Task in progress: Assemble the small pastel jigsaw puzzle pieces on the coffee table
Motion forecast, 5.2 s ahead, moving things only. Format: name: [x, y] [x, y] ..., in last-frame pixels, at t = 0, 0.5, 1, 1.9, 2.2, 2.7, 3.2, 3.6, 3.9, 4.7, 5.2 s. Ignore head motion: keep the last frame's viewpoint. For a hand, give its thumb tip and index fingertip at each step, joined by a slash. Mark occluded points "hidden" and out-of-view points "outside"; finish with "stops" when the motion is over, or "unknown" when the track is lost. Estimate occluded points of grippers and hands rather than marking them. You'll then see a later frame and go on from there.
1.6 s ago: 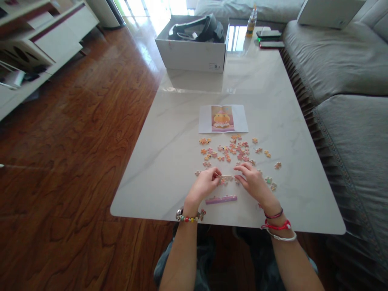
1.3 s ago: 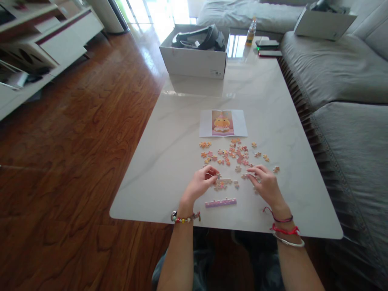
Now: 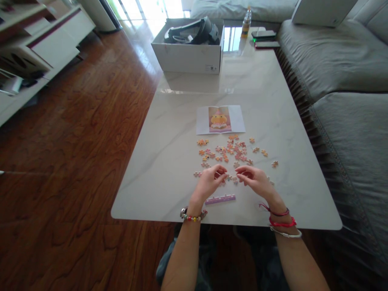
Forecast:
right hand: [238, 176]/[235, 173] [238, 182]/[237, 182] [234, 178]/[233, 176] [229, 182]/[228, 179] [229, 181]/[230, 182] [231, 182]/[230, 183] [239, 182]/[237, 183] [236, 178]/[234, 178] [239, 178]/[235, 177] [236, 183]/[233, 184] [234, 184]/[228, 174]

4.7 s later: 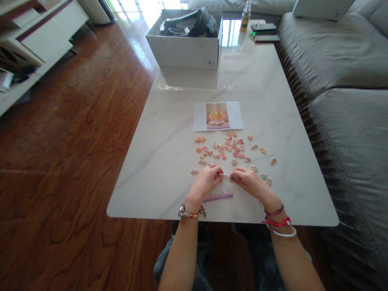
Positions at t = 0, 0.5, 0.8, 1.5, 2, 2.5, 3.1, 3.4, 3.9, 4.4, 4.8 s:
left hand: [219, 179]/[223, 177] [220, 178]/[223, 175] [220, 178]/[223, 176] [220, 177]/[223, 176] [220, 177]/[222, 176] [220, 172]/[222, 172] [223, 179]/[226, 176] [222, 179]/[224, 176] [219, 177]/[222, 172] [208, 182]/[211, 180] [207, 181]/[211, 180]
right hand: [234, 180]/[230, 182] [232, 182]/[226, 171] [232, 180]/[227, 178] [231, 180]/[227, 179] [229, 177]/[225, 178] [259, 167]/[257, 164] [234, 183]/[228, 175] [232, 182]/[227, 177] [234, 180]/[229, 170] [231, 179]/[228, 181] [230, 179]/[228, 180]

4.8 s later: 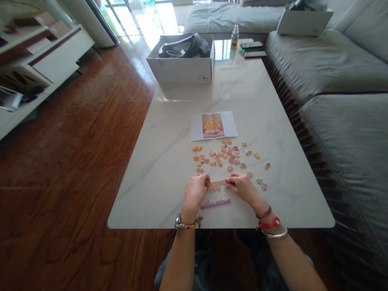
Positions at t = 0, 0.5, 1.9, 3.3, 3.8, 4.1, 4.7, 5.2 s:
joined pastel puzzle section: [216, 184] [219, 184] [225, 183] [227, 184] [228, 182] [227, 184] [229, 183] [232, 182]
left hand: [205, 188]/[209, 186] [211, 182]/[211, 180] [224, 185]/[223, 181] [225, 185]/[224, 182] [227, 181]/[224, 177] [224, 184]/[223, 180] [221, 180]/[221, 179] [230, 185]/[230, 182]
right hand: [227, 185]/[225, 186] [250, 177]/[248, 176] [236, 182]/[230, 180] [233, 180]/[231, 182] [235, 180]/[231, 182] [236, 183]/[233, 186] [243, 176]/[238, 171] [247, 175]/[247, 176]

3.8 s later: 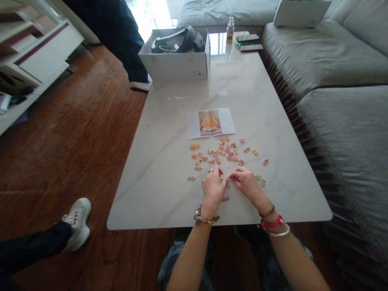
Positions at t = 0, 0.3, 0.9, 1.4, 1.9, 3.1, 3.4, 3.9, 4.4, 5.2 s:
joined pastel puzzle section: [227, 179] [225, 181] [227, 180] [230, 179] [228, 179] [216, 183] [224, 181] [224, 177] stops
left hand: [226, 179]/[222, 175] [222, 182]/[221, 178] [220, 178]/[219, 177] [228, 183]/[228, 179] [226, 178]/[225, 175] [203, 172]/[206, 171] [218, 183]/[219, 179] [218, 180]/[219, 178] [217, 177]/[218, 176] [217, 174]/[218, 174]
right hand: [233, 177]/[230, 179] [234, 181]/[232, 183] [241, 173]/[236, 168] [245, 172]/[245, 173] [238, 176]/[236, 177] [238, 176]/[230, 170] [241, 176]/[235, 175] [239, 178]/[238, 178] [243, 172]/[236, 168] [247, 173]/[247, 170]

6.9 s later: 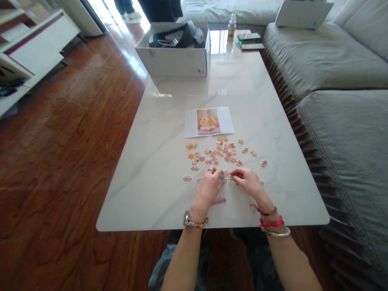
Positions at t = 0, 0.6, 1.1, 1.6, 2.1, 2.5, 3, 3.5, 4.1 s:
left hand: [223, 182]/[223, 175] [223, 183]/[224, 175] [223, 182]/[223, 176] [218, 180]/[221, 174] [210, 178]/[213, 176] [218, 177]/[215, 176] [218, 177]/[216, 177] [218, 177]/[216, 178] [224, 181]/[223, 181]
right hand: [234, 177]/[230, 177] [231, 176]/[227, 178] [231, 181]/[227, 179] [233, 181]/[232, 180] [228, 180]/[224, 170] [224, 183]/[223, 177] [225, 176]/[222, 177] [223, 177]/[222, 178] [223, 174]/[223, 172]

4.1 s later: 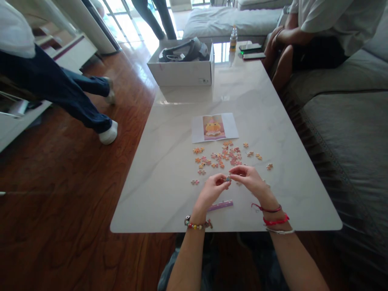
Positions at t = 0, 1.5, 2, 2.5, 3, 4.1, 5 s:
blue-gray puzzle piece: [228, 179] [237, 181] [231, 174] [229, 174] [229, 182] hidden hidden
left hand: [231, 184]/[230, 184] [222, 186]/[223, 189] [223, 169]/[223, 174] [229, 176]/[226, 177] [228, 185]/[225, 185] [221, 201]/[218, 201] [222, 192]/[224, 191]
right hand: [230, 177]/[230, 175] [239, 179]/[235, 176] [232, 169]/[229, 168] [230, 171]/[229, 167] [229, 178]/[228, 175] [239, 196]/[239, 192] [240, 173]/[235, 167]

